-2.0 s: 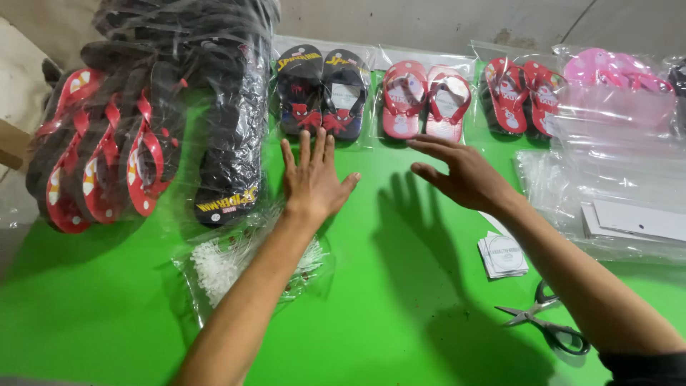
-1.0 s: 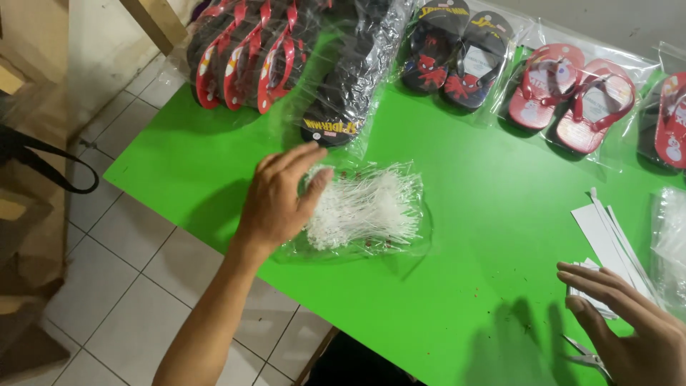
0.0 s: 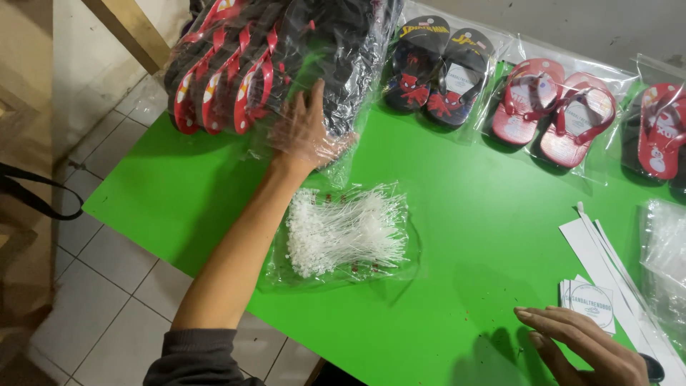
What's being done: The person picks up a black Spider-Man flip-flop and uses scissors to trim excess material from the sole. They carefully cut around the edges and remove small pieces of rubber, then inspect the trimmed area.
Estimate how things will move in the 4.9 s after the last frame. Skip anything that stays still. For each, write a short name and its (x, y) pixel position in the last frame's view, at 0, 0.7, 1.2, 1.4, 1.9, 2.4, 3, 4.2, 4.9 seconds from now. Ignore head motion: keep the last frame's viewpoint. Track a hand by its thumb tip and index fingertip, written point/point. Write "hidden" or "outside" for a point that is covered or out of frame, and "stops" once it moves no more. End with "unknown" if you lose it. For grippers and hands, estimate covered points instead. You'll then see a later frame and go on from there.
black Spider-Man flip-flop: (337, 94) (287, 154) (406, 249) (546, 300) (593, 269) (596, 272) outside (570, 293) (553, 309)
black Spider-Man flip-flop: hidden hidden (351, 315) (395, 233) (502, 220) (484, 216) (485, 192) stops
left hand: (360, 141)/(319, 80) (283, 201)/(258, 142) (331, 320)/(376, 222) (434, 328)/(529, 256) (483, 261)/(517, 168) (438, 243)/(465, 163) (462, 248)/(496, 195) (512, 274)/(514, 267) (514, 296)/(527, 277)
right hand: (532, 346)/(526, 319) (532, 347)/(525, 322) (542, 349)/(553, 318) (562, 356)/(685, 293) (596, 312)/(642, 289) (608, 326)/(647, 284) outside (650, 312)/(628, 288) (613, 309)/(597, 288)

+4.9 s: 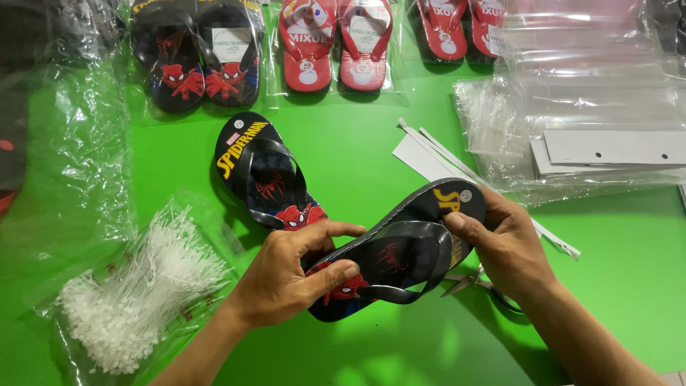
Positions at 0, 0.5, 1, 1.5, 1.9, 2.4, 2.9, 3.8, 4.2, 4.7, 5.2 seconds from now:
black Spider-Man flip-flop: (399, 252) (402, 270) (380, 212) (336, 182) (363, 165) (374, 172) (380, 168) (406, 196) (423, 200) (423, 203) (413, 195)
left hand: (354, 266)/(364, 234) (365, 280)/(376, 246) (334, 235)/(345, 199) (295, 214)/(301, 182) (338, 231)/(328, 190) (358, 245)/(337, 184) (362, 252)/(338, 190) (368, 269)/(365, 209) (373, 269)/(385, 231) (369, 265)/(371, 218) (362, 262)/(362, 209)
right hand: (449, 218)/(438, 199) (461, 206)/(452, 214) (443, 255)/(443, 207) (350, 347)/(322, 329) (405, 227)/(393, 206) (418, 211)/(397, 234) (392, 255)/(389, 224) (434, 242)/(416, 193) (417, 225)/(437, 198) (485, 186)/(448, 200) (442, 212)/(427, 217)

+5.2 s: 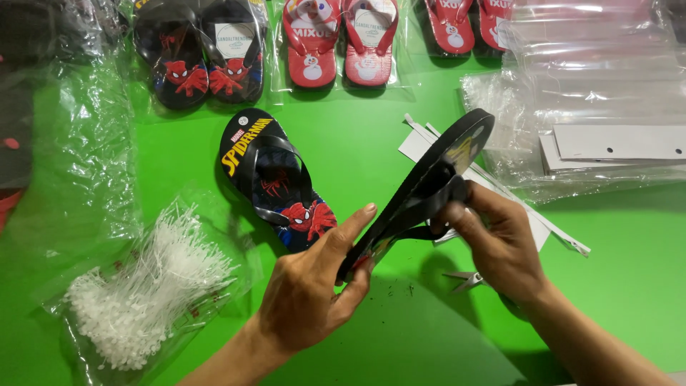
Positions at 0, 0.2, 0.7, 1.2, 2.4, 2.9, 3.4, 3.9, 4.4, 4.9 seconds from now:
black Spider-Man flip-flop: (418, 195) (416, 204) (425, 189) (371, 173) (417, 217) (412, 202) (403, 201) (363, 261) (339, 239) (329, 233)
black-handled scissors: (475, 280) (475, 280) (475, 280) (475, 280) (475, 280) (475, 280) (475, 280) (475, 280) (475, 280) (465, 291)
left hand: (366, 263)/(367, 210) (374, 243)/(368, 199) (347, 253)/(323, 198) (321, 222)/(314, 228) (355, 260)/(353, 228) (354, 252)/(347, 212) (344, 247)/(333, 222) (345, 243)/(346, 207) (314, 213)/(331, 185) (289, 201)/(301, 180)
right hand: (448, 213)/(432, 217) (444, 229)/(426, 241) (474, 194)/(449, 192) (416, 253)/(402, 243) (450, 208)/(440, 186) (453, 207)/(447, 175) (454, 214)/(447, 186) (444, 259)/(423, 225) (533, 321)/(498, 264) (540, 301)/(497, 253)

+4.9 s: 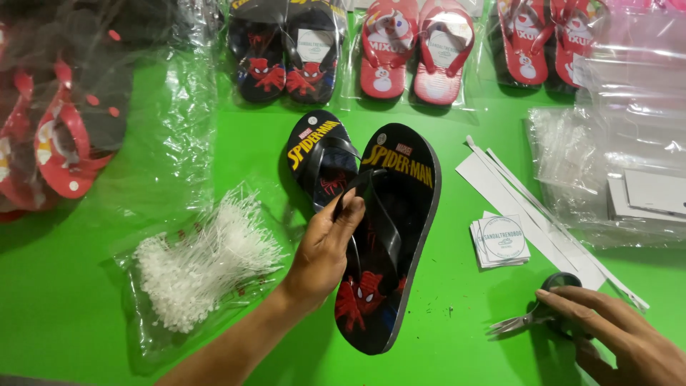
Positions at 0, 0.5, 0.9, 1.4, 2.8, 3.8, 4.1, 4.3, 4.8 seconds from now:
black Spider-Man flip-flop: (386, 238) (368, 225) (349, 212) (356, 197) (433, 244) (395, 252) (407, 297) (407, 302) (402, 307)
black-handled scissors: (538, 315) (552, 330) (536, 357) (441, 320) (495, 290) (395, 315) (457, 250) (485, 255) (492, 258)
left hand: (358, 201)/(363, 184) (338, 192)/(365, 183) (328, 186)/(340, 211) (325, 199)/(307, 161) (370, 259)/(402, 195) (372, 216)/(379, 183) (415, 274)/(404, 280) (420, 282)/(389, 289) (422, 284)/(389, 290)
right hand: (585, 348)/(545, 290) (577, 357)/(556, 305) (538, 349)/(519, 309) (392, 301)/(411, 258) (535, 276)/(521, 281) (432, 350)/(457, 316) (458, 308)/(477, 279) (453, 308)/(465, 279) (447, 308)/(465, 281)

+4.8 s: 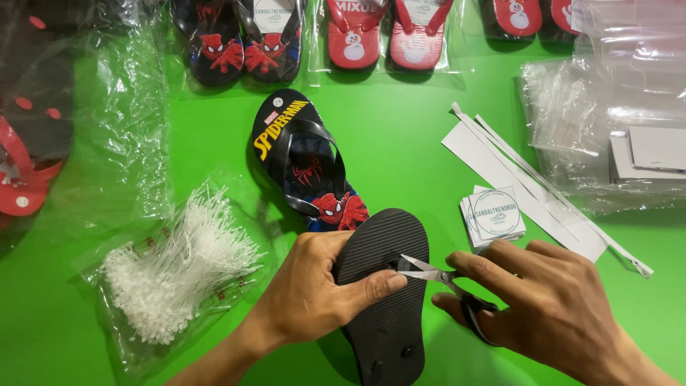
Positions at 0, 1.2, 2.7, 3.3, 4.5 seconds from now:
left hand: (403, 276)/(369, 285) (403, 274)/(359, 288) (400, 277)/(354, 290) stops
right hand: (434, 297)/(452, 266) (430, 304)/(454, 277) (439, 305)/(462, 286) (437, 316)/(462, 286) (436, 319)/(455, 285)

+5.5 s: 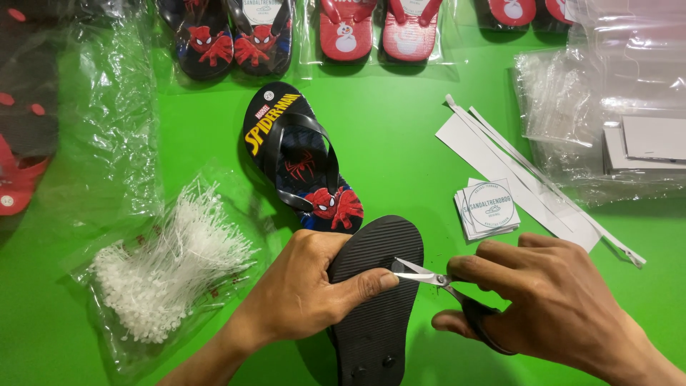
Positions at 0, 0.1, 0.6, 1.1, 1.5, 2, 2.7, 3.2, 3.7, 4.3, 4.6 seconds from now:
black Spider-Man flip-flop: (374, 310) (374, 310) (373, 312) (374, 314) (373, 313) (373, 314) (375, 316) (374, 316) (373, 291) (384, 297) (383, 300)
left hand: (396, 277)/(345, 289) (397, 279)/(348, 290) (395, 278)/(345, 290) (395, 281)/(346, 290) (394, 280)/(345, 289) (394, 280)/(345, 289) (394, 283)/(348, 291) (394, 282)/(347, 290) (379, 254)/(367, 271) (391, 269)/(380, 275) (392, 270)/(367, 283)
right hand: (432, 318)/(453, 278) (434, 319)/(455, 279) (435, 314)/(458, 282) (438, 317)/(461, 287) (437, 312)/(456, 285) (434, 312)/(459, 286) (433, 327)/(457, 282) (436, 310)/(467, 288) (429, 309)/(454, 276) (432, 292)/(458, 271) (440, 285)/(464, 275)

